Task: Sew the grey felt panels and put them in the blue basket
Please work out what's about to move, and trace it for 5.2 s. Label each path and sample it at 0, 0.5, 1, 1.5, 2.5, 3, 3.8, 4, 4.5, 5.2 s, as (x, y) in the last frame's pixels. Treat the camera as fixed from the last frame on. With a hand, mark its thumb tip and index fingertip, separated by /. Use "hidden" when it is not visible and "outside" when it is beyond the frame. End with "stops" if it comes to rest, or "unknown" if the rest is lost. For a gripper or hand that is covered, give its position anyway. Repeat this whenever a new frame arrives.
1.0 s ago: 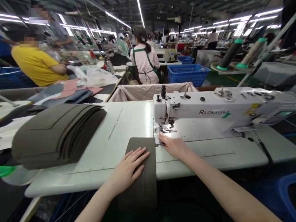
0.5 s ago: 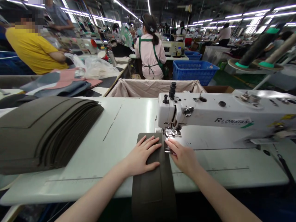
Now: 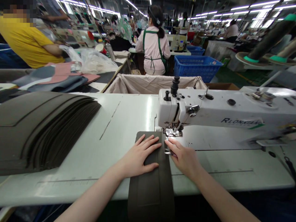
grey felt panel: (151, 176) (150, 173) (150, 164) (150, 156) (150, 130) (150, 119) (149, 113) (149, 113) (149, 114) (114, 178)

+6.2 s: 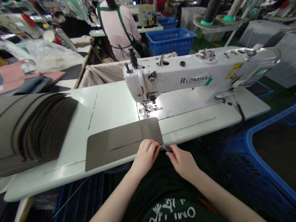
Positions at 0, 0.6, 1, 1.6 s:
grey felt panel: (124, 143) (123, 143) (123, 142) (120, 180)
small thread snips: (167, 149) (164, 146) (167, 145) (176, 132)
left hand: (159, 148)/(160, 147) (158, 148)/(159, 149) (124, 172)/(122, 163) (57, 178)/(60, 174)
right hand: (169, 153)/(170, 153) (166, 149)/(167, 152) (163, 150)/(164, 142) (168, 137)/(167, 138)

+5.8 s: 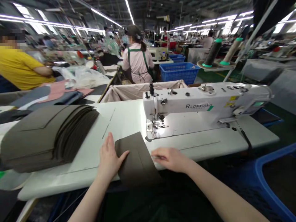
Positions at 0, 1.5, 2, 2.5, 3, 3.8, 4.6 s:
grey felt panel: (136, 160) (145, 153) (144, 151) (143, 145) (142, 136) (141, 122) (139, 112)
left hand: (128, 148)/(113, 134) (149, 145)/(152, 133) (148, 144)/(154, 141) (149, 148)/(154, 138) (147, 143)/(154, 138) (147, 141)/(153, 137) (147, 139)/(149, 128)
right hand: (156, 162)/(150, 156) (160, 138)/(153, 130) stops

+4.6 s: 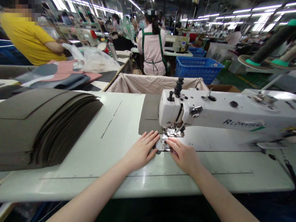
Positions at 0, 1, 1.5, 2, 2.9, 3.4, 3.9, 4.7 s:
grey felt panel: (151, 113) (151, 114) (107, 172) (138, 183) (133, 181) (134, 180) (135, 181) (142, 180)
small thread snips: hidden hidden (172, 147) (199, 184) (169, 168) (167, 166) (161, 163) (196, 204)
left hand: (157, 150)/(162, 137) (159, 151)/(160, 134) (104, 170)/(112, 154) (143, 171)/(149, 161) (158, 161)/(156, 160) (159, 158)/(158, 159) (157, 155)/(156, 157) (184, 200)/(187, 196)
right hand: (174, 151)/(166, 141) (174, 151)/(167, 141) (174, 150)/(168, 144) (193, 184)/(192, 179) (170, 171)/(172, 167) (167, 171)/(169, 167) (163, 168)/(164, 166) (199, 215)/(197, 203)

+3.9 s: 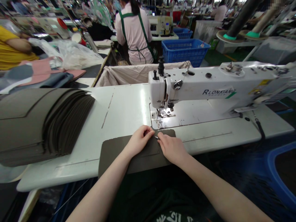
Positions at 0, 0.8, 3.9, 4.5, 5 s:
grey felt panel: (137, 152) (140, 150) hidden hidden (27, 112)
grey felt panel: hidden hidden outside outside (153, 163)
small thread snips: (158, 138) (188, 160) outside outside (181, 180)
left hand: (153, 131)/(152, 133) (178, 158)/(180, 156) unknown
right hand: (160, 140)/(160, 139) (190, 166)/(188, 160) outside outside (172, 187)/(165, 183)

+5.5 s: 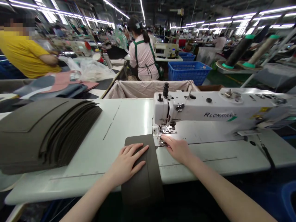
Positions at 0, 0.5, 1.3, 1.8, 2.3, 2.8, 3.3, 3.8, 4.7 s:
grey felt panel: (142, 171) (152, 165) (150, 163) (150, 162) (149, 156) (149, 150) (148, 138) (148, 128) (147, 116)
left hand: (145, 161)/(149, 147) (155, 155)/(158, 139) (155, 154)/(160, 139) (155, 152)/(160, 137) (154, 157)/(162, 152) (153, 152)/(162, 149) (152, 150)/(162, 148) (153, 149)/(161, 146) (155, 144)/(158, 133)

